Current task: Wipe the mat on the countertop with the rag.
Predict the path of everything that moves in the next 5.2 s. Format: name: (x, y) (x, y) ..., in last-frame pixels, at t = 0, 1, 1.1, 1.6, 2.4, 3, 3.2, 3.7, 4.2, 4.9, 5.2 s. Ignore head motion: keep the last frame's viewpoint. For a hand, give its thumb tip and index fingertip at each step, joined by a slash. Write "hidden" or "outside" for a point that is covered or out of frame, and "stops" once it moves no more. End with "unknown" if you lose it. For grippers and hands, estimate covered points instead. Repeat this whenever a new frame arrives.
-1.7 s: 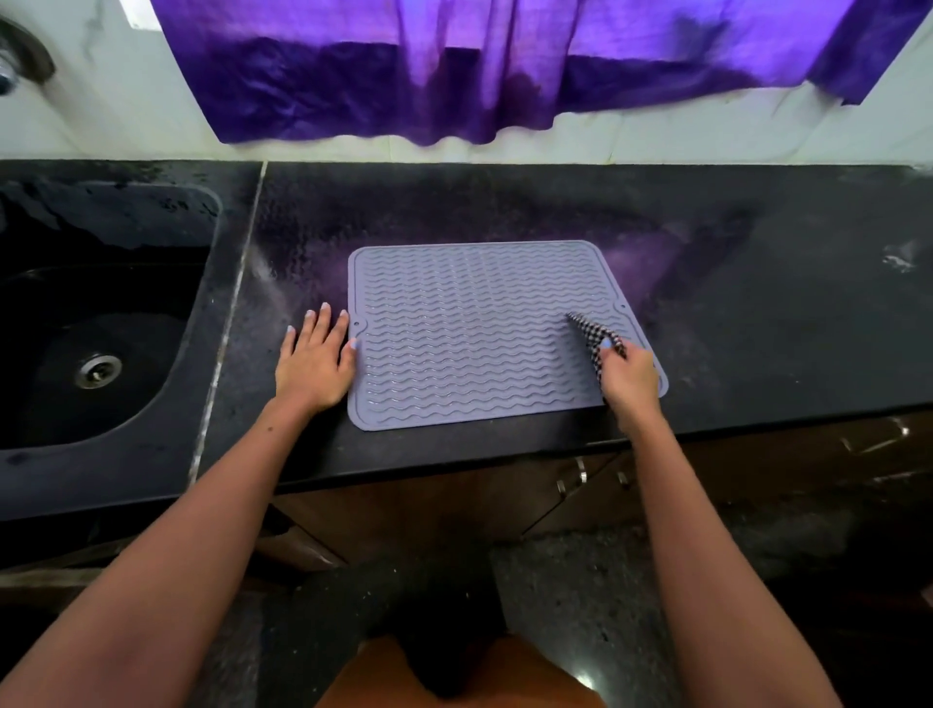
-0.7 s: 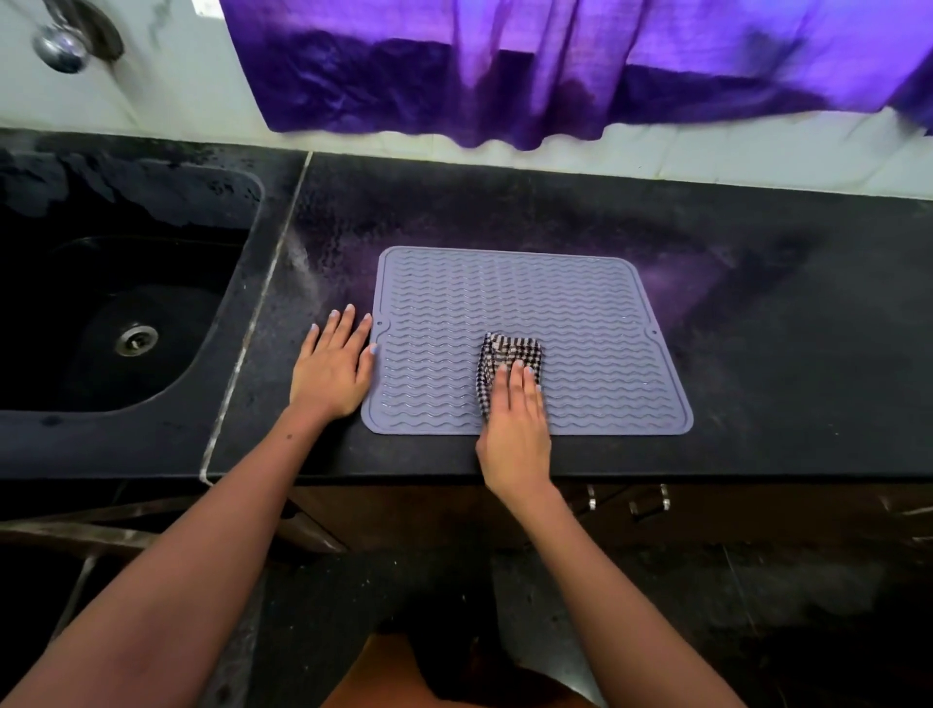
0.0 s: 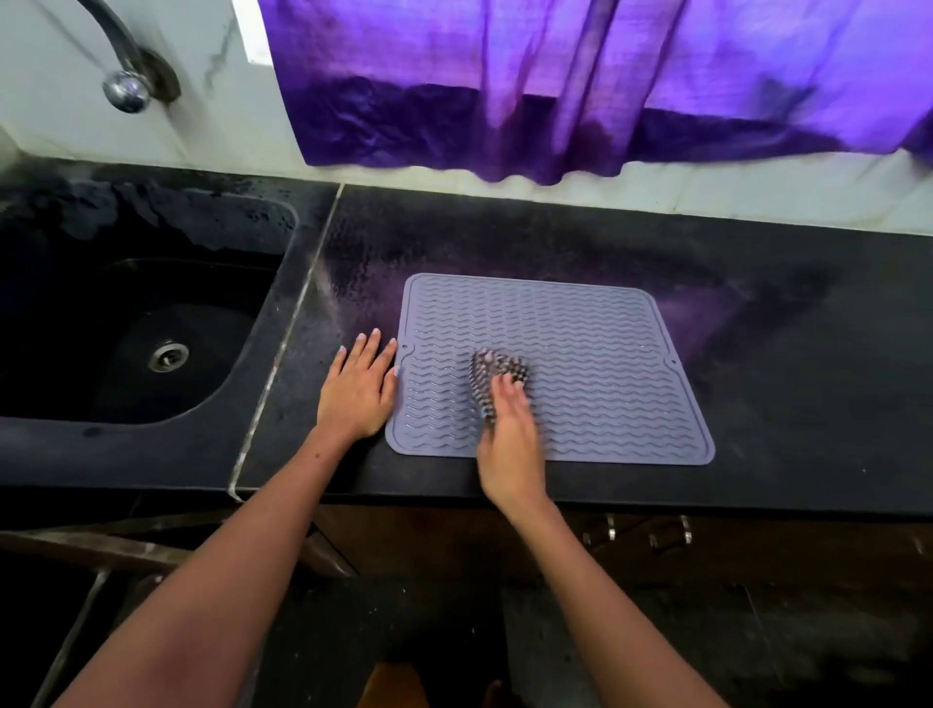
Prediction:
black-and-white checkered rag: (497, 378) (435, 389) (435, 385) (414, 391) (417, 362) (435, 322) (434, 331) (446, 314) (424, 311) (432, 288) (432, 283)
left hand: (394, 368)/(388, 339) (387, 376)/(391, 339) (387, 375)/(391, 338) (385, 375)/(391, 339) (384, 373)/(390, 337) (384, 372)/(391, 336) (382, 371)/(390, 334) (384, 366)/(391, 333) (391, 352)/(393, 321) stops
right hand: (486, 419)/(503, 365) (427, 457)/(424, 400) (430, 431)/(422, 383) (411, 469)/(408, 415) (409, 418)/(408, 362) (436, 362)/(429, 313) (422, 373)/(430, 321) (453, 331)/(450, 304) (433, 344)/(420, 302) (441, 322)/(429, 279) (439, 311)/(426, 279)

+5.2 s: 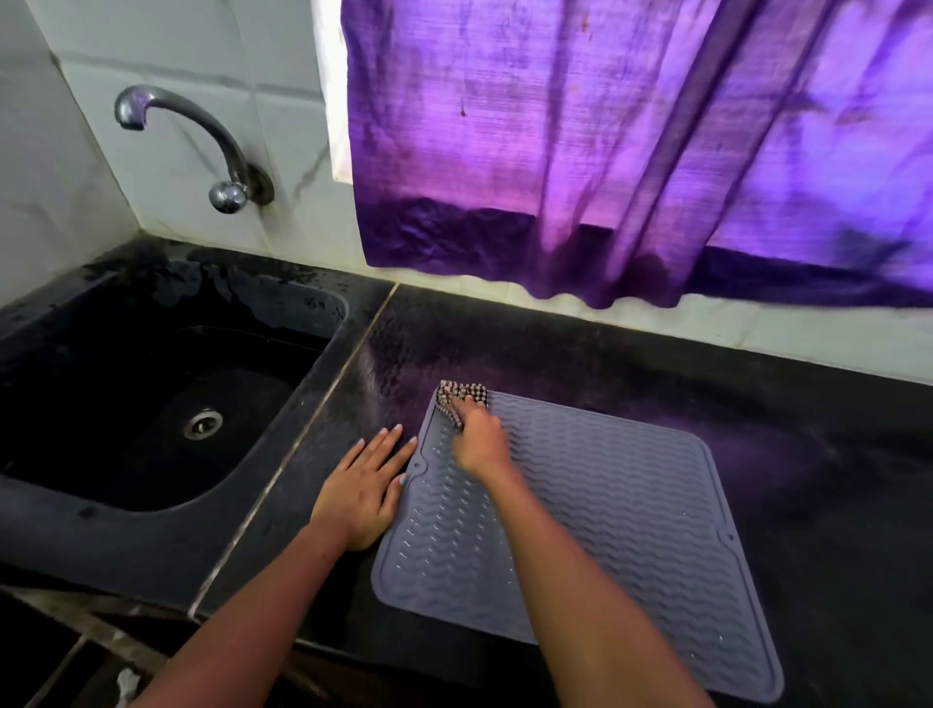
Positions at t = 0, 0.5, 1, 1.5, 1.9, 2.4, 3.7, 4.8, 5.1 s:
black-and-white checkered rag: (459, 399) (479, 398) (541, 366) (519, 400) (575, 393) (570, 409) (652, 420) (690, 445) (693, 440)
right hand: (462, 431)/(455, 393) (495, 430)/(483, 386) (540, 396)/(547, 362) (515, 434)/(515, 397) (562, 427)/(583, 381) (573, 427)/(574, 405) (642, 456)/(660, 409) (673, 483)/(689, 437) (693, 462)/(689, 446)

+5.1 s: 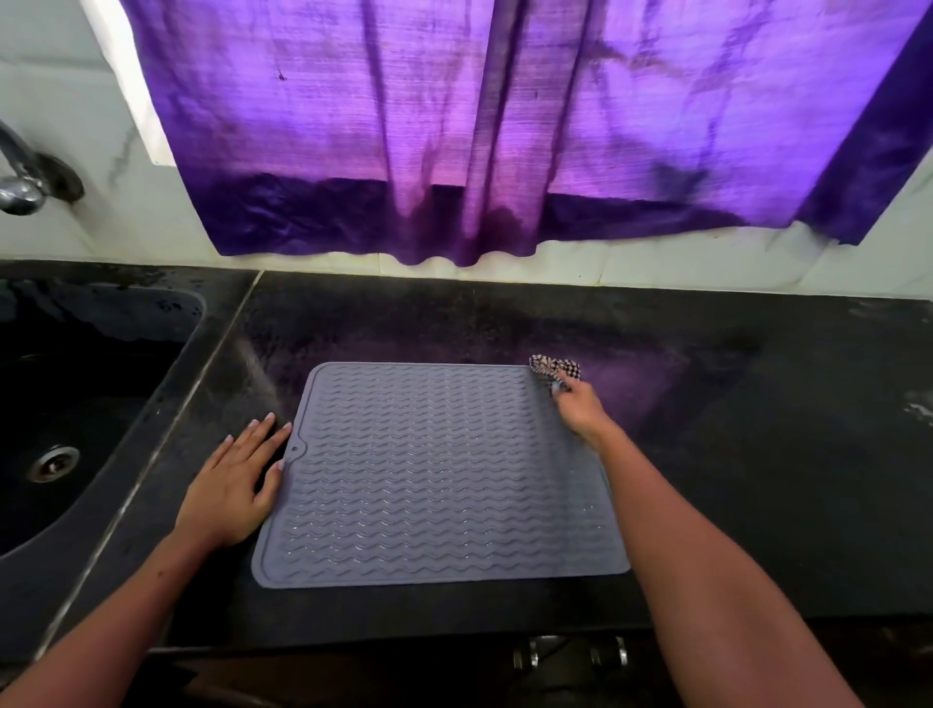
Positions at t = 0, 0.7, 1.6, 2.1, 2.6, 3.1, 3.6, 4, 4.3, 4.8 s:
black-and-white checkered rag: (555, 371) (562, 407) (554, 421) (517, 430) (509, 404) (475, 427) (482, 423) (448, 425) (450, 425) (392, 423)
right hand: (556, 390)/(555, 377) (559, 444)/(567, 405) (550, 456)/(550, 420) (500, 482)/(510, 422) (507, 449)/(513, 391) (441, 441)/(487, 410) (470, 449)/(485, 412) (426, 454)/(449, 416) (447, 460)/(451, 414) (403, 457)/(401, 406)

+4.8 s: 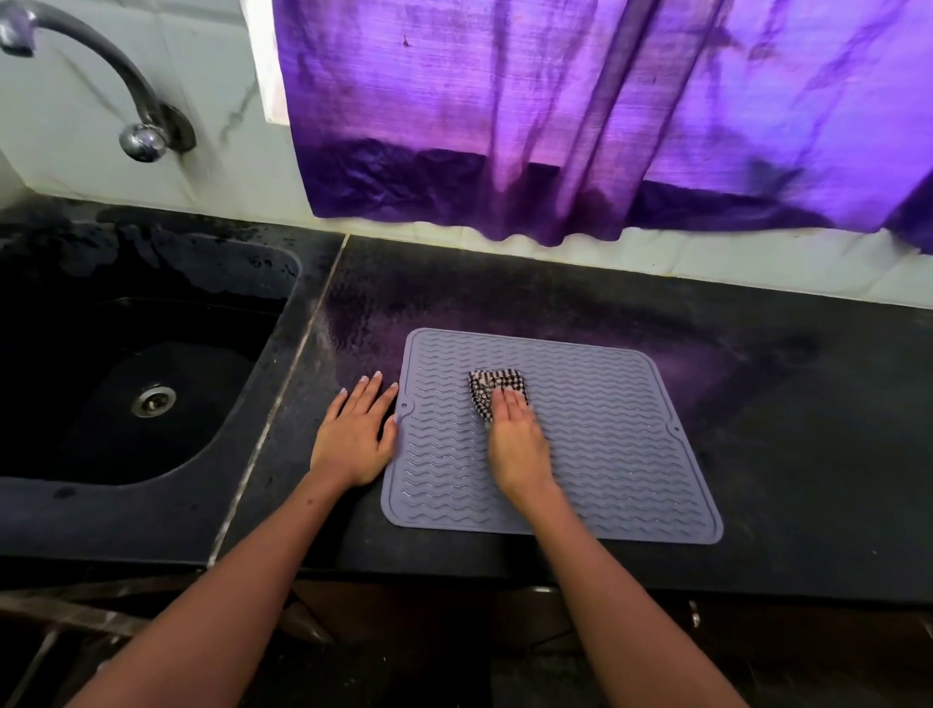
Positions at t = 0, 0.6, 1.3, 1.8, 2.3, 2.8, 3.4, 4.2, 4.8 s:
black-and-white checkered rag: (497, 390) (510, 386) (471, 391) (447, 391) (450, 372) (430, 399) (429, 419) (467, 429) (526, 403)
right hand: (507, 422)/(506, 374) (512, 388)/(508, 371) (461, 414)/(469, 388) (432, 425)/(446, 386) (452, 379)/(445, 373) (421, 448)/(423, 396) (421, 473)/(427, 414) (469, 473)/(466, 419) (530, 430)/(528, 390)

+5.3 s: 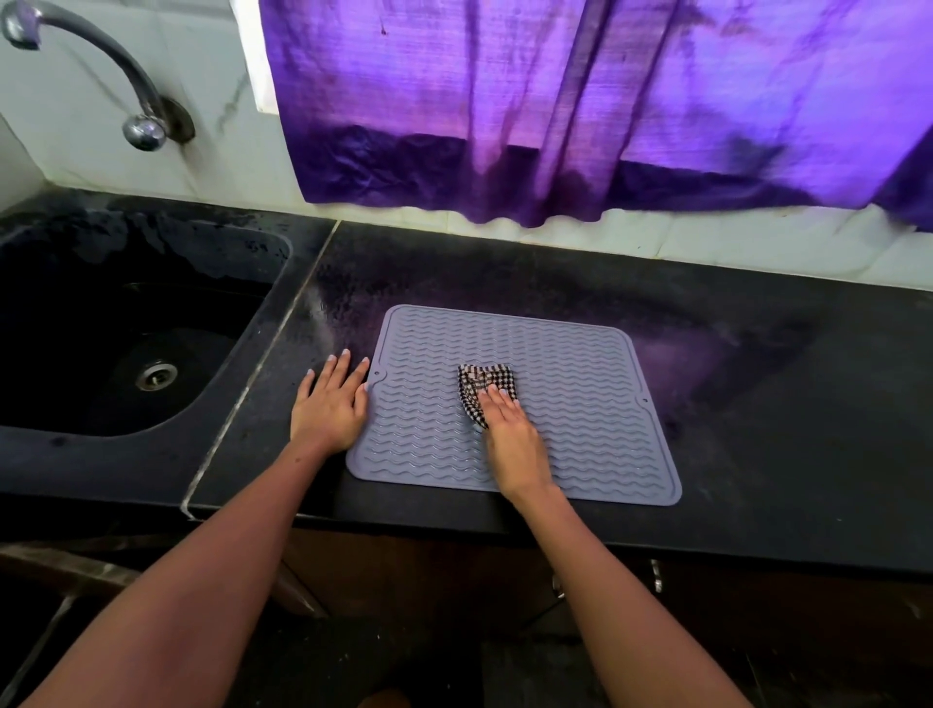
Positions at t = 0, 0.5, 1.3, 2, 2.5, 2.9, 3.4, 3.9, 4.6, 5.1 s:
black-and-white checkered rag: (485, 388) (530, 394) (560, 398) (587, 397) (590, 396) (593, 398) (631, 386) (632, 405) (642, 424) (674, 428)
right hand: (497, 423)/(484, 375) (528, 426)/(529, 386) (569, 434)/(562, 391) (581, 425)/(581, 388) (593, 418)/(594, 390) (593, 438)/(594, 395) (646, 402)/(644, 380) (635, 444)/(627, 399) (636, 467)/(642, 419) (662, 463)/(678, 427)

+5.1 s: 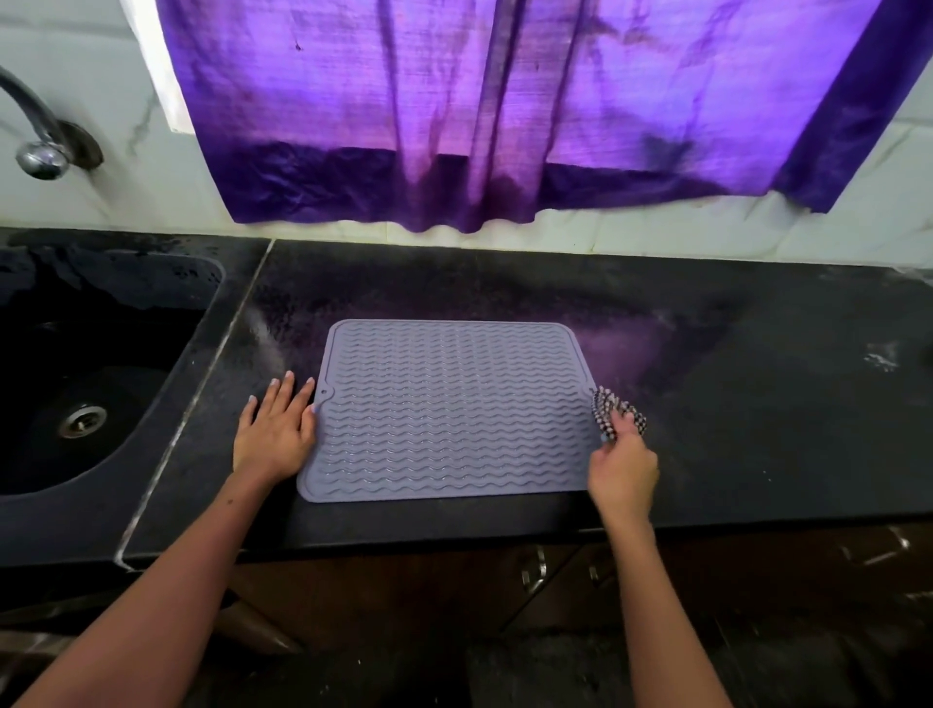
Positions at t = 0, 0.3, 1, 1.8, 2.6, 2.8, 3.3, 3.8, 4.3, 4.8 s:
black-and-white checkered rag: (617, 413) (599, 433) (538, 424) (481, 421) (434, 424) (440, 421) (388, 420) (374, 413) (358, 419) (333, 434)
left hand: (310, 406)/(305, 378) (310, 406)/(305, 377) (309, 406)/(304, 378) (308, 406)/(305, 378) (310, 406)/(307, 379) (310, 406)/(307, 378) (306, 411)/(308, 383) (298, 420)/(309, 387) stops
right hand: (609, 448)/(620, 412) (567, 474)/(602, 431) (525, 468)/(538, 417) (471, 465)/(477, 416) (433, 467)/(430, 421) (441, 443)/(440, 418) (383, 461)/(388, 409) (361, 451)/(376, 398) (357, 429)/(356, 417) (321, 499)/(321, 431)

